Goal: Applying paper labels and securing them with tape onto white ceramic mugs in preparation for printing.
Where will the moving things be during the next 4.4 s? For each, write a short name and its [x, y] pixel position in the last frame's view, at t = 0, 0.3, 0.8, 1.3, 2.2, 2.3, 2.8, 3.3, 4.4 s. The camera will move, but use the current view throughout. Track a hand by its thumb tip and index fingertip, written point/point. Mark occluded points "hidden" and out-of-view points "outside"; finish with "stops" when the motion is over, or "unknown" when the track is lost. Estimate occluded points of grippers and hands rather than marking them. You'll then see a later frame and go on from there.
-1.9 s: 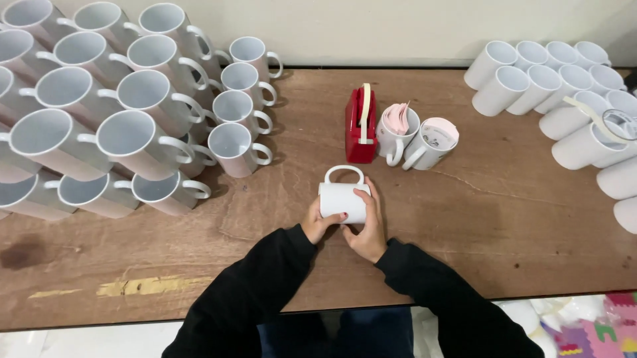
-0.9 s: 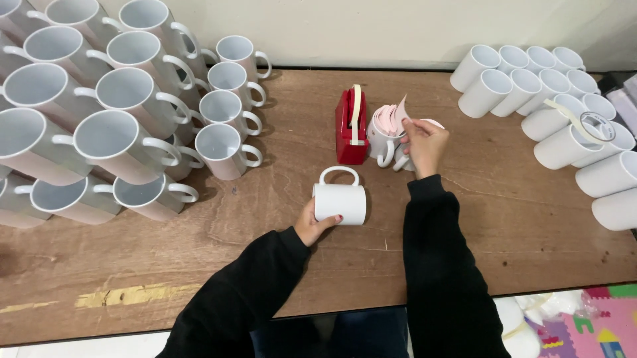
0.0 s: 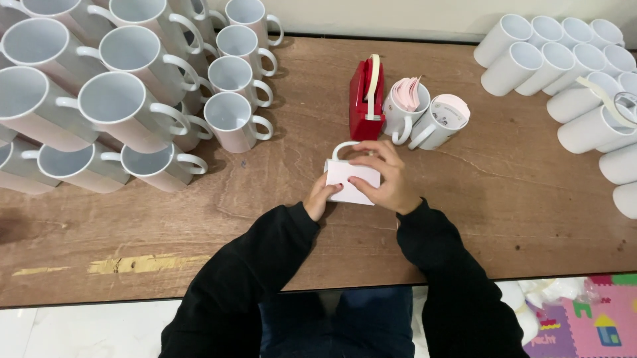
small piece of tape: hidden hidden hidden hidden hidden hidden hidden [370, 116] [366, 174]
left hand: [345, 184]/[345, 166] [341, 187]/[343, 168] [355, 196]/[338, 157] [353, 202]/[350, 167] stops
right hand: [346, 177]/[347, 161] [360, 195]/[362, 169] [361, 199]/[364, 173] [363, 197]/[366, 168] [362, 202]/[367, 167] [362, 204]/[367, 167] [394, 127]/[393, 124] [374, 115]/[373, 114] [368, 169]/[367, 163]

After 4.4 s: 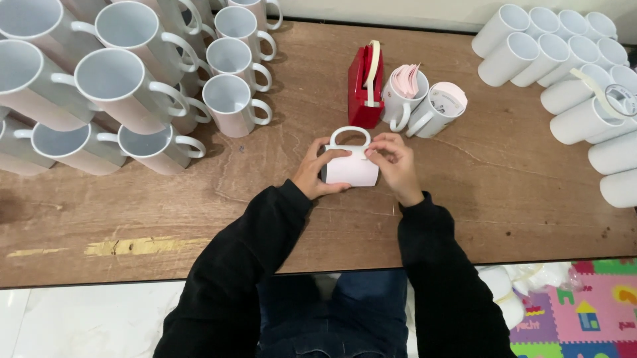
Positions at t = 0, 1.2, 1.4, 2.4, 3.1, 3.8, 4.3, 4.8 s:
white ceramic mug: [351, 165] [351, 161] [351, 158] [352, 151] stops
pale pink paper label: [352, 170] [349, 162] [352, 159] [354, 147] stops
small piece of tape: hidden hidden hidden hidden [370, 101] [372, 116] [357, 166] [353, 162]
left hand: [350, 188]/[348, 151] [351, 182]/[348, 145] [351, 179]/[348, 140] [344, 157]/[341, 161] stops
right hand: [367, 151]/[366, 145] [353, 168]/[352, 150] [360, 174]/[362, 141] [370, 175]/[367, 126] [372, 97]/[372, 96] [373, 117]/[372, 114] [360, 165]/[361, 156] [354, 159]/[367, 156]

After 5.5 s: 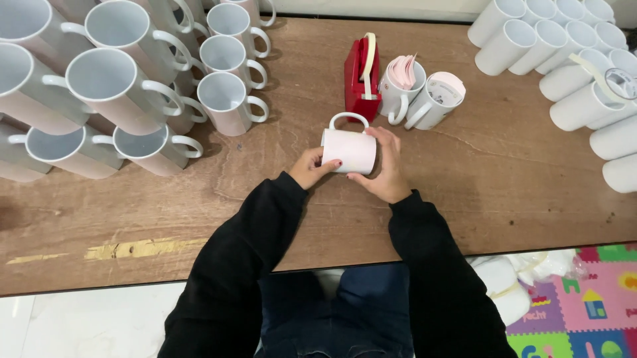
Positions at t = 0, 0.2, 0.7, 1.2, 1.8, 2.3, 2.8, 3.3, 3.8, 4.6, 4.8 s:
white ceramic mug: [348, 150] [349, 156] [347, 162] [363, 162] [365, 164] [366, 164] [365, 165] [357, 165] [363, 165] stops
pale pink paper label: [349, 149] [350, 158] [345, 177] hidden hidden hidden hidden hidden hidden hidden hidden
pale pink paper label: hidden hidden hidden hidden hidden [451, 82] [458, 77] [367, 145] [366, 156] stops
left hand: [341, 161]/[337, 163] [340, 178]/[338, 173] [330, 150]/[336, 159] [354, 176]/[352, 175] [359, 178]/[357, 178] [362, 178]/[360, 177] [359, 177]/[357, 177] [347, 165]/[356, 166] [346, 162]/[352, 173] [371, 168]/[367, 144] [372, 171]/[367, 147]
right hand: [346, 176]/[370, 130] [359, 188]/[382, 126] [364, 184]/[371, 146] [371, 190]/[378, 142] [459, 107]/[465, 103] [455, 91]/[460, 89] [477, 77]/[479, 77] [348, 164]/[350, 155] [378, 157]/[373, 143] [396, 151]/[387, 137] [396, 153]/[392, 135]

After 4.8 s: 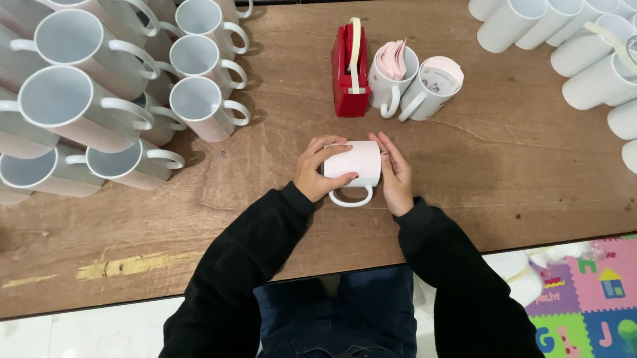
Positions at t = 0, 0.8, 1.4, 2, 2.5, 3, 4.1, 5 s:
pale pink paper label: [353, 160] [352, 162] [352, 162] [349, 161] [349, 164] [351, 173] [351, 172] [348, 166]
small piece of tape: hidden hidden hidden [356, 98] [361, 101] [354, 146] [352, 151] hidden
right hand: [384, 152]/[379, 133] [386, 161]/[380, 138] [356, 86]/[357, 82] [357, 98]/[356, 99] [362, 102]/[360, 101] [356, 150]/[355, 146] [354, 150]/[359, 122] [350, 94]/[352, 98]

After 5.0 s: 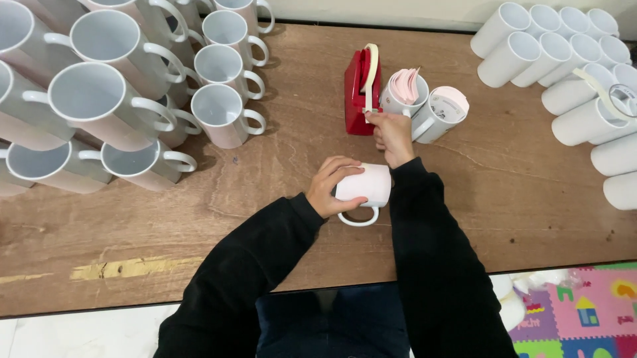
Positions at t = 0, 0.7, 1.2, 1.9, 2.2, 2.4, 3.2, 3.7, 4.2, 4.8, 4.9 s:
white ceramic mug: [363, 186] [363, 180] [363, 181] [364, 180] [363, 181] [364, 182] [359, 173] [229, 168] [220, 158] stops
small piece of tape: [368, 116] [397, 155] [372, 190] hidden hidden hidden hidden hidden hidden hidden hidden
left hand: [368, 198]/[363, 172] [368, 187]/[362, 160] [368, 187]/[363, 160] [368, 188]/[364, 161] [368, 190]/[363, 161] [367, 192]/[363, 161] [354, 163]/[339, 146] [232, 200]/[175, 163] [218, 184]/[170, 154] [334, 190]/[321, 153] [388, 193]/[384, 155]
right hand: [366, 114]/[367, 118] [400, 154]/[399, 152] [372, 187]/[379, 177] [370, 174]/[379, 162] [366, 187]/[379, 163] [364, 199]/[380, 161] [363, 210]/[362, 202] [261, 162]/[266, 180] [247, 153]/[252, 169] [338, 161]/[336, 143] [391, 161]/[392, 145]

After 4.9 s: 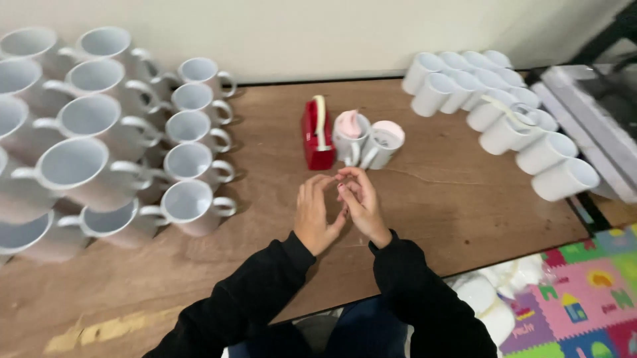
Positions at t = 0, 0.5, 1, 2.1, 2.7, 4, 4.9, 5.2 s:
white ceramic mug: [433, 94] [433, 94] [437, 93] [323, 206] [320, 204] stops
left hand: [345, 212]/[334, 180] [443, 147]/[451, 127] [447, 102]/[445, 98] [325, 221]/[319, 208] [321, 215]/[317, 205] [312, 209]/[313, 199] [323, 219]/[311, 190] [324, 222]/[315, 190]
right hand: [342, 185]/[341, 172] [444, 153]/[448, 140] [447, 104]/[463, 93] [324, 231]/[340, 185] [351, 171]/[361, 146] [305, 200]/[295, 172] [332, 218]/[332, 194] [332, 219]/[332, 193]

